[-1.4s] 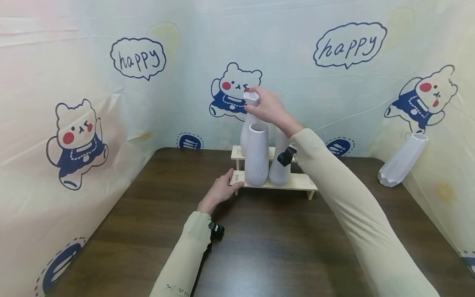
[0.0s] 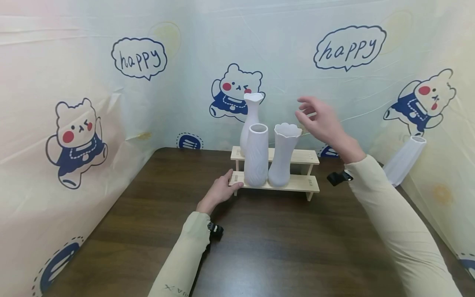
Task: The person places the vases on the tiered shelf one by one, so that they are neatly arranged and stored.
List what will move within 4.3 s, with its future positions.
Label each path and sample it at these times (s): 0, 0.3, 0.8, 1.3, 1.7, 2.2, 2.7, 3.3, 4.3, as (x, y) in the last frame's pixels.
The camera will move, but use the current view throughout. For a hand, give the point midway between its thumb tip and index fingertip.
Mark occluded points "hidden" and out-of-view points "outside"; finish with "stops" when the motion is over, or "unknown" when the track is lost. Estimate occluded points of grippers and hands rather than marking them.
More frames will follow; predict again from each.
white faceted tapered vase: (403, 162) (403, 162) (403, 162) (403, 162) (403, 162) (398, 165) (399, 164) (399, 165) (393, 164)
right hand: (290, 107) (308, 110) (337, 115) (363, 123) (385, 125) (403, 133) (409, 138) (406, 139) (398, 140)

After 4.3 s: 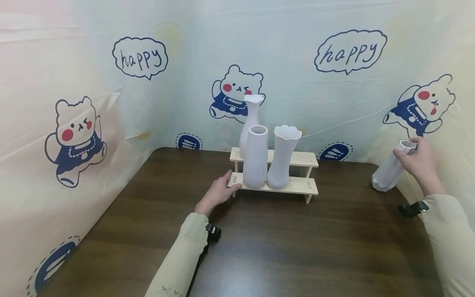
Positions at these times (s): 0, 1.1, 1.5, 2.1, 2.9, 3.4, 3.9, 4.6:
white faceted tapered vase: (392, 168) (375, 150) (368, 143) (352, 135) (324, 129) (313, 129) (308, 130) (300, 129)
right hand: (397, 144) (383, 122) (375, 114) (358, 103) (328, 98) (316, 99) (309, 99) (300, 99)

